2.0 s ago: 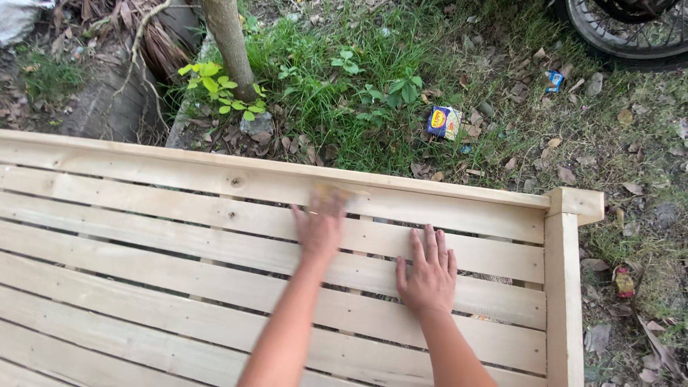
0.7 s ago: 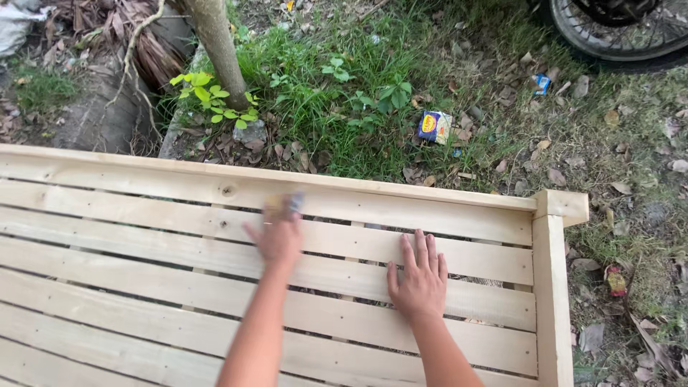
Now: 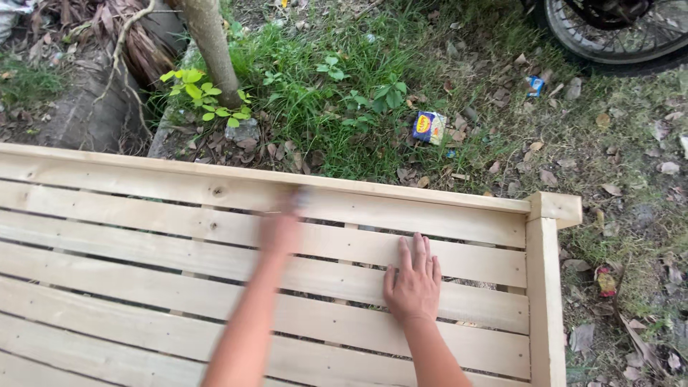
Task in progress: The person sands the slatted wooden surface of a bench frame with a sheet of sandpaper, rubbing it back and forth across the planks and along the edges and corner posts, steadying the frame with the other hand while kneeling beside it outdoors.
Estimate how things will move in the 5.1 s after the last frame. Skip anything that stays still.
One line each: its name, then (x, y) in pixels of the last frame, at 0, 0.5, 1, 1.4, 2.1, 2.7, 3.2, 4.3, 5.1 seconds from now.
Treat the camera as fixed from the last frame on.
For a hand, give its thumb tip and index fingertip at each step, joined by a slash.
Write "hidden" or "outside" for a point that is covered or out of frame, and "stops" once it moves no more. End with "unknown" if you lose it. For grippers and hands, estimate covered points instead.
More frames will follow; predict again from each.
yellow-backed sandpaper sheet: (290, 201) (399, 216) (577, 283) (509, 268) (521, 239) (517, 247) (518, 261) (524, 253) (512, 282)
left hand: (301, 210)/(293, 191) (412, 226)/(409, 203) (589, 272)/(581, 278) (433, 255)/(425, 223) (434, 271)/(427, 236) (433, 272)/(427, 237) (435, 271)/(428, 236) (431, 269)/(426, 234) (427, 268)/(423, 230)
right hand: (391, 267)/(403, 236) (436, 244)/(436, 226) (572, 267)/(556, 255) (490, 270)/(549, 259) (514, 234)/(532, 237) (519, 247)/(522, 257) (519, 256)/(527, 265) (525, 248)/(525, 248) (519, 273)/(510, 280)

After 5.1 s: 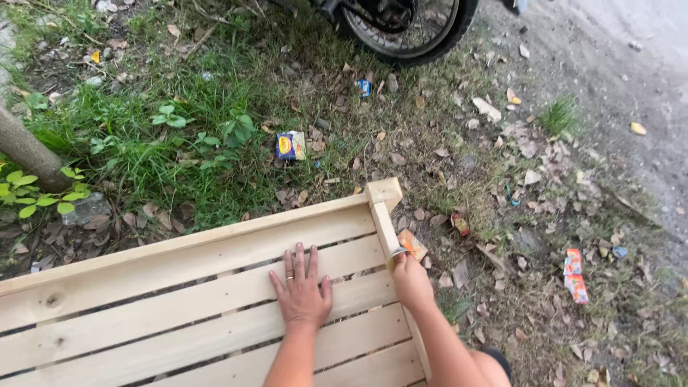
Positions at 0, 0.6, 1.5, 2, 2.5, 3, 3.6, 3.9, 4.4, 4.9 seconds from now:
yellow-backed sandpaper sheet: (398, 256) (394, 250) (385, 211) (387, 214) (389, 195) (379, 178) (386, 192) (386, 194) (375, 191) (375, 175)
left hand: (327, 276)/(311, 244) (329, 253)/(310, 223) (330, 257)/(311, 227) (330, 256)/(310, 225) (329, 253)/(310, 224) (329, 254)/(310, 223) (328, 255)/(309, 225) stops
right hand: (399, 247)/(397, 255) (371, 255)/(399, 230) (380, 229)/(377, 196) (378, 225)/(375, 195) (379, 215)/(381, 186) (386, 204)/(392, 182) (387, 206)/(395, 184) (386, 200)/(395, 178) (382, 203)/(388, 180) (380, 193)/(384, 172)

